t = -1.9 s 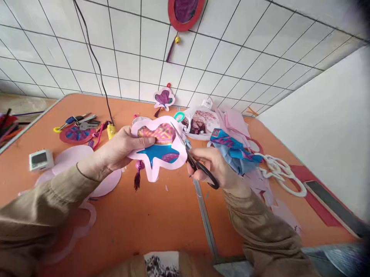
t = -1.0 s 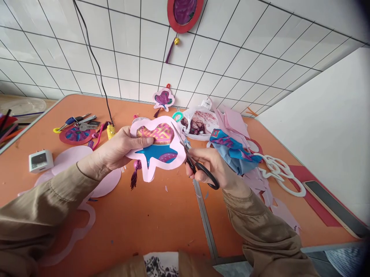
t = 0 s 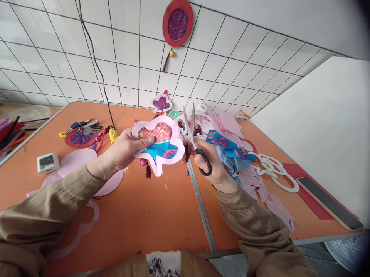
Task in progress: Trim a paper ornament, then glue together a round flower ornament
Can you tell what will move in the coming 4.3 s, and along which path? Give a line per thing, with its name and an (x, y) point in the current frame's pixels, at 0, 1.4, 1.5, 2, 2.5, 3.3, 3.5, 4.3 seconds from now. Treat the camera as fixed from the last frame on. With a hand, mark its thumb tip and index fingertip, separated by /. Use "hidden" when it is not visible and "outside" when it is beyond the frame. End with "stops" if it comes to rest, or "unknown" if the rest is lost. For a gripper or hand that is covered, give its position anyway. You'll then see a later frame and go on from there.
black-handled scissors: (193, 144) (189, 149) (188, 148) stops
right hand: (195, 157)/(182, 150) (189, 160)/(186, 161) (187, 161)/(181, 158) (182, 161)/(183, 163) (180, 162)/(183, 163) (184, 161)/(183, 160) (183, 160)/(184, 162) (180, 160)/(185, 163)

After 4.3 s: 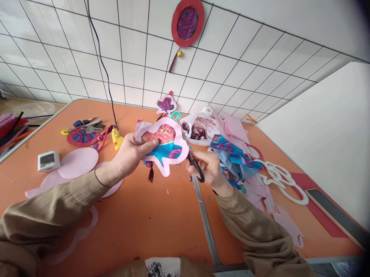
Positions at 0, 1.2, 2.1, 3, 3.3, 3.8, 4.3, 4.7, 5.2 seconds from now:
pink paper ornament with blue and patterned fabric: (162, 143) (161, 142) (163, 144) (173, 167) (172, 173) (170, 185) (176, 174) (174, 178) (162, 172)
black-handled scissors: (190, 155) (190, 154) (196, 143) (203, 162) (202, 165) (202, 174) (208, 171) (205, 174) (192, 175)
left hand: (163, 140)/(158, 146) (161, 140)/(156, 147) (157, 133)/(159, 138) (157, 135)/(173, 151) (163, 156)/(165, 163) (161, 169)/(156, 168) (147, 164)/(130, 176) (157, 172)/(159, 171) (159, 175)/(156, 174)
right hand: (185, 167)/(189, 169) (183, 165)/(179, 159) (190, 151)/(188, 142) (188, 169)/(193, 159) (186, 174)/(191, 163) (184, 185)/(189, 172) (190, 176)/(196, 165) (187, 178)/(194, 167) (182, 182)/(182, 171)

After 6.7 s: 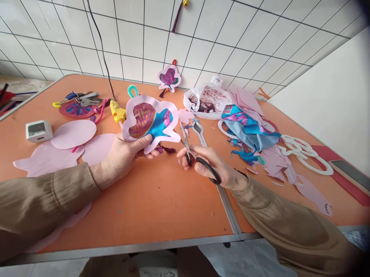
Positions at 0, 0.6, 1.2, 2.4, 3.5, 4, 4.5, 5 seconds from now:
right hand: (192, 166)/(179, 159) (193, 169)/(181, 161) (193, 170)/(182, 163) (192, 169)/(183, 163) (187, 169)/(185, 166) (185, 170)/(184, 166) (194, 171)/(186, 166) (193, 158)/(186, 152)

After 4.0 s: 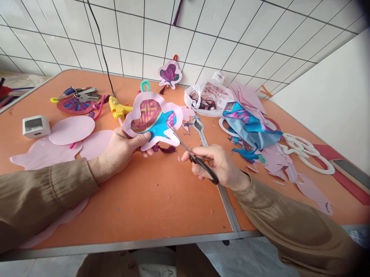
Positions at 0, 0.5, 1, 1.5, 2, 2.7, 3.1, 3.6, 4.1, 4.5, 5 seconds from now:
pink paper ornament with blue and patterned fabric: (153, 119) (152, 120) (148, 118) (153, 120) (158, 125) (165, 145) (165, 155) (167, 151) (172, 157) (165, 165) (163, 165)
black-handled scissors: (193, 156) (194, 155) (195, 146) (199, 135) (191, 142) (196, 149) (190, 161) stops
left hand: (153, 134)/(151, 141) (155, 133)/(151, 140) (153, 132)/(151, 133) (156, 135)/(153, 141) (158, 139)/(155, 146) (161, 143)/(154, 150) (162, 147)/(154, 157) (139, 120)/(149, 151) (162, 145)/(150, 161) (165, 146)/(149, 161) (159, 138)/(148, 156)
right hand: (185, 167)/(184, 163) (194, 168)/(186, 163) (193, 155)/(186, 149) (183, 147)/(188, 132) (192, 147)/(193, 141) (192, 152)/(191, 147) (204, 125)/(194, 133) (171, 133)/(180, 139) (173, 136)/(188, 142) (170, 143)/(182, 150) (171, 146)/(184, 153)

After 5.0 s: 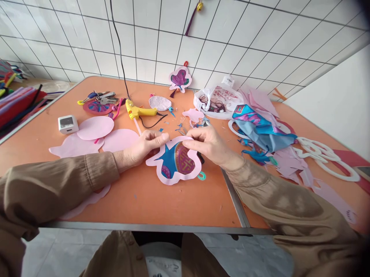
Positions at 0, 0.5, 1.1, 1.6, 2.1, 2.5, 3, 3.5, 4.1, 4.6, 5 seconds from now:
pink paper ornament with blue and patterned fabric: (176, 160) (175, 163) (185, 128) (181, 131) (167, 126) (167, 124) (168, 125) (179, 141) (178, 149) (177, 149) (178, 153)
black-handled scissors: (201, 158) (201, 158) (201, 158) (201, 158) (201, 158) (199, 149) (213, 124) (221, 130) (218, 135) (219, 148) (219, 153)
left hand: (174, 134)/(162, 151) (173, 132)/(161, 152) (149, 110)/(160, 126) (172, 132)/(170, 145) (167, 126)/(167, 118) (169, 129)/(167, 114) (169, 128)/(167, 122) (177, 143)/(174, 143) (178, 136)/(162, 150) (178, 136)/(158, 152) (176, 138)/(158, 153)
right hand: (183, 143)/(195, 150) (181, 145)/(187, 152) (203, 116)/(208, 127) (192, 119)/(197, 130) (196, 141)/(198, 140) (199, 150)/(196, 143) (208, 137)/(202, 124) (200, 142)/(204, 128) (213, 144)/(199, 139) (215, 158)/(198, 152) (211, 163)/(207, 162)

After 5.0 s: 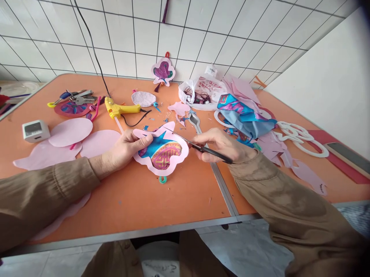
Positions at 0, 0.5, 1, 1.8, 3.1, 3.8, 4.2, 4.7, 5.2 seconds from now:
black-handled scissors: (201, 148) (201, 148) (201, 148) (200, 150) (199, 152) (197, 154) stops
right hand: (196, 158)/(193, 157) (199, 158)/(190, 156) (198, 159)/(189, 156) (198, 161)/(191, 158) (196, 165)/(188, 157) (196, 166)/(191, 161) (193, 167)/(189, 162) (191, 166)/(187, 160) (194, 167)/(192, 164)

